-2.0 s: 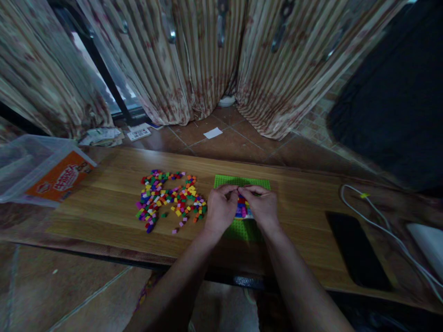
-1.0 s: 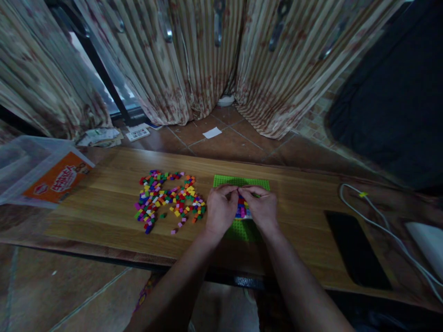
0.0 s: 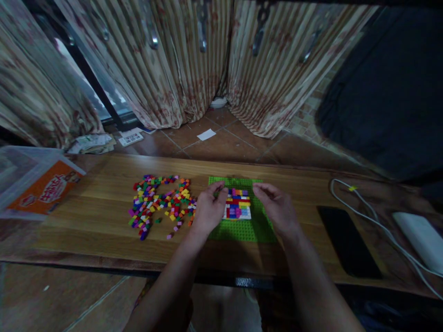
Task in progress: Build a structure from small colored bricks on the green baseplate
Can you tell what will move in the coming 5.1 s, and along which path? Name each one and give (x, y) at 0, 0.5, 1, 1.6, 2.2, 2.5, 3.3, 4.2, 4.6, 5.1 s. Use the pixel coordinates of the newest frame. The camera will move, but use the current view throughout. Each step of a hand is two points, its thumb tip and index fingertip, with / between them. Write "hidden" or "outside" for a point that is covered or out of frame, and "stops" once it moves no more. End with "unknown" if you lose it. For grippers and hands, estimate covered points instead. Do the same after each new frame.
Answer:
small orange brick: (190, 221) (190, 221) (190, 221) (190, 221) (193, 221) (195, 221) (242, 202) (241, 198) (242, 199) hidden
left hand: (226, 189)/(227, 184) (240, 208)/(234, 189) (196, 179)/(195, 174) (150, 177)/(150, 174) (140, 183)/(139, 179) (151, 184)/(152, 179) (218, 200)/(220, 198) (221, 204)/(227, 196) (223, 205)/(228, 197) (185, 185)/(185, 181)
right hand: (253, 188)/(251, 187) (240, 216)/(240, 191) (260, 190)/(262, 183) (196, 230)/(188, 230) (189, 227)/(187, 230) (197, 223)/(192, 224) (244, 204)/(242, 203) (239, 202)/(244, 196) (238, 202)/(244, 197) (259, 193)/(260, 195)

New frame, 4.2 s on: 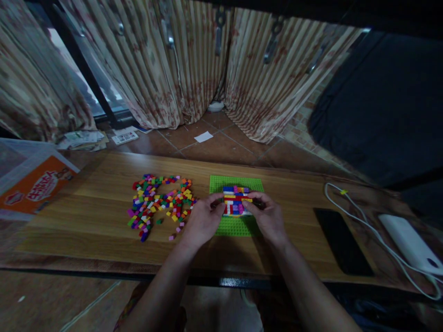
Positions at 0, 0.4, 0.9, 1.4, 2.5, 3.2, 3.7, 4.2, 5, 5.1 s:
left hand: (226, 204)/(231, 197) (227, 206)/(232, 198) (190, 184)/(190, 181) (166, 181)/(167, 177) (172, 184)/(171, 182) (213, 197)/(217, 197) (182, 187)/(183, 187) (179, 204)/(187, 209) (177, 204)/(185, 206) (178, 204)/(185, 204)
right hand: (243, 202)/(247, 198) (242, 202)/(247, 198) (265, 193)/(264, 196) (199, 229)/(189, 229) (196, 218)/(191, 221) (253, 202)/(247, 202) (214, 223)/(205, 225) (201, 214)/(195, 216) stops

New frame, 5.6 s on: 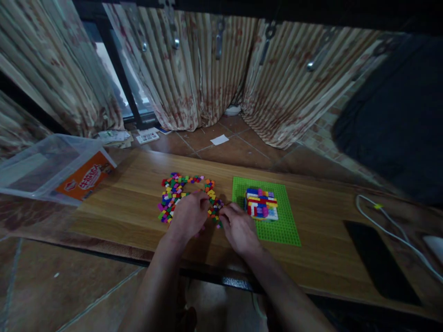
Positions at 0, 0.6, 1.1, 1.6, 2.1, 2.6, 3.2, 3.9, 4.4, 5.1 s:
small yellow brick: hidden (278, 205) (270, 203) (270, 203) (283, 203) (272, 203) (271, 203) (271, 199) hidden hidden
left hand: (207, 201)/(213, 204) (220, 200)/(223, 204) (228, 202)/(233, 206) (229, 203)/(233, 207) (233, 203)/(237, 206) (236, 207)/(241, 206) (234, 206)/(238, 208) (234, 206)/(238, 208) (244, 213)/(249, 203) (247, 215)/(253, 206)
right hand: (222, 215)/(218, 219) (280, 207)/(278, 206) (273, 207)/(272, 206) (274, 206)/(273, 206) (288, 203)/(284, 200) (277, 209)/(269, 202) (276, 208)/(271, 201) (271, 201)/(270, 195) (270, 202)/(271, 195) (278, 196)/(273, 196)

